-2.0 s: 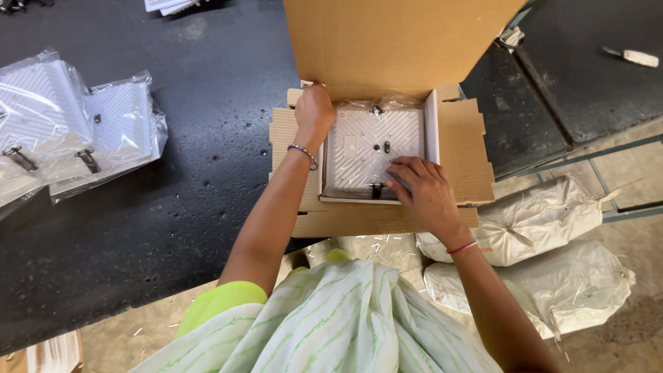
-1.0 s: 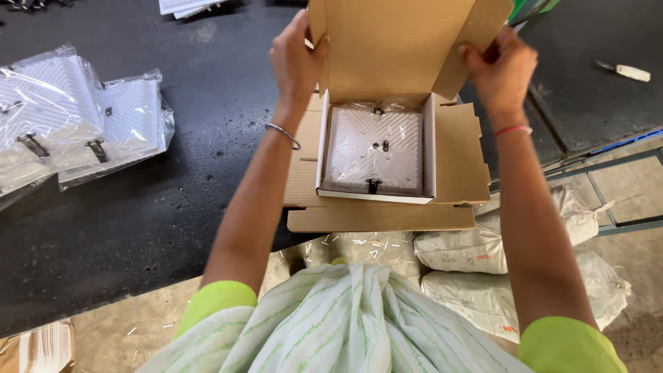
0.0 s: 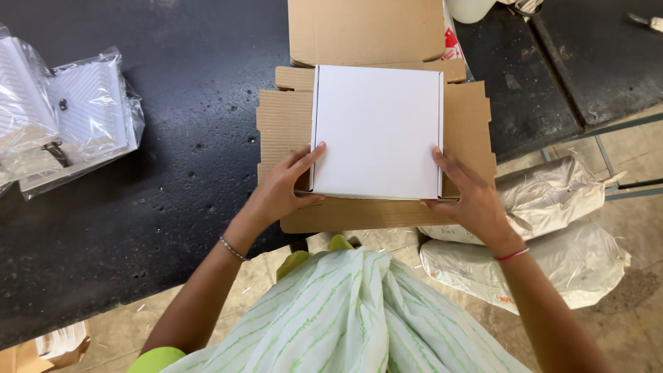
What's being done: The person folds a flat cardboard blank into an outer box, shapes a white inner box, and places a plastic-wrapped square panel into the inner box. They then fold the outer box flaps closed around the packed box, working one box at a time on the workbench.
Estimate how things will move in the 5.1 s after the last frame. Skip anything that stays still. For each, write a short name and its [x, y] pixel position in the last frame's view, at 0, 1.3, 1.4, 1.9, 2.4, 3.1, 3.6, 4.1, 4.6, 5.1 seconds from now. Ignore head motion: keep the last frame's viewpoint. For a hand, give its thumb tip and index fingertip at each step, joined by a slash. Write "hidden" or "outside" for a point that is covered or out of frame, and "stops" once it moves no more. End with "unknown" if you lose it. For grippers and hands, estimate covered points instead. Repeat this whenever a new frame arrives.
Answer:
white cardboard box: [377, 133] [388, 49] [387, 51] [391, 53] [383, 61] [381, 66] [385, 63] [379, 70] [371, 54] [371, 55]
left hand: [323, 200]/[324, 145] outside outside outside [302, 57]/[300, 36] [302, 44]/[301, 38] [300, 36]/[292, 4] [299, 91]/[283, 71] [302, 97]/[294, 92] [271, 91]/[274, 89]
right hand: [424, 204]/[435, 149] outside outside outside [470, 57]/[496, 30] [447, 136]/[445, 128] [310, 93]/[296, 80] [402, 51]/outside [402, 63]/outside [400, 64]/outside

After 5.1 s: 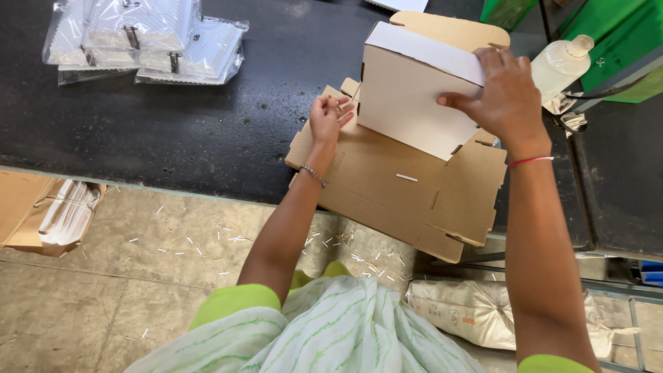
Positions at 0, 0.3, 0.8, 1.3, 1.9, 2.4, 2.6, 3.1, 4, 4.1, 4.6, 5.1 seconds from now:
white cardboard box: [420, 89] [420, 90] [418, 90] [408, 100] [293, 113] [247, 102] [164, 77] outside outside outside outside hidden
left hand: [336, 96]/[339, 96] [359, 91]/[357, 87] [404, 187]/[407, 184] [421, 233]/[439, 218] [263, 126]/[277, 120] [257, 131]/[267, 127] [131, 103]/[150, 90] outside outside outside outside [305, 175]/[300, 142]
right hand: [439, 104]/[479, 53] [438, 103]/[477, 54] [437, 102]/[480, 57] [440, 129]/[464, 86] [300, 171]/[287, 140] [241, 130]/[234, 104] [210, 85]/[209, 57] outside outside outside [19, 64]/[37, 52] [435, 223]/[465, 225]

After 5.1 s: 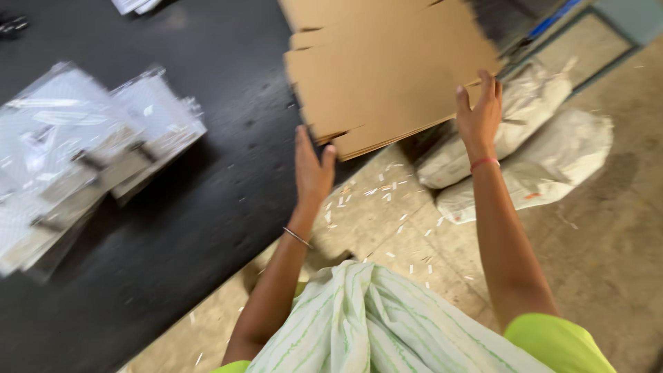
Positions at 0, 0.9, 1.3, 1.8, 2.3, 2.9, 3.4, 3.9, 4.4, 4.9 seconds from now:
brown die-cut cardboard blank: [385, 57] [346, 69] [346, 64] [333, 68] [333, 62] [338, 70] stops
left hand: [330, 145]/[298, 126] [264, 128]/[236, 113] [260, 117]/[237, 96] [275, 125]/[272, 116] [354, 136]/[329, 111] [282, 42]/[288, 55] [317, 72]/[314, 56] [327, 63]/[316, 53] [284, 49]/[285, 52] [290, 52]/[280, 52]
right hand: [458, 83]/[478, 66] [429, 115]/[458, 92] [464, 94]/[464, 83] [429, 90]/[427, 81] [344, 137]/[353, 110] [380, 39]/[382, 38] [386, 70]/[386, 38] [367, 57]/[370, 52] [376, 38]/[380, 42] [378, 39]/[381, 43]

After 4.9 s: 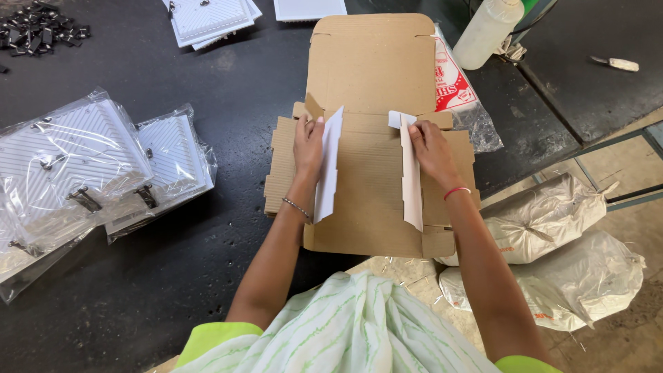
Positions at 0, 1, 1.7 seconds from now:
brown die-cut cardboard blank: [368, 145] [366, 162] [367, 161]
left hand: [322, 119]/[313, 113] [260, 142]/[276, 138] [329, 234]/[332, 208]
right hand: [412, 127]/[415, 129] [481, 163]/[458, 162] [361, 274]/[362, 247]

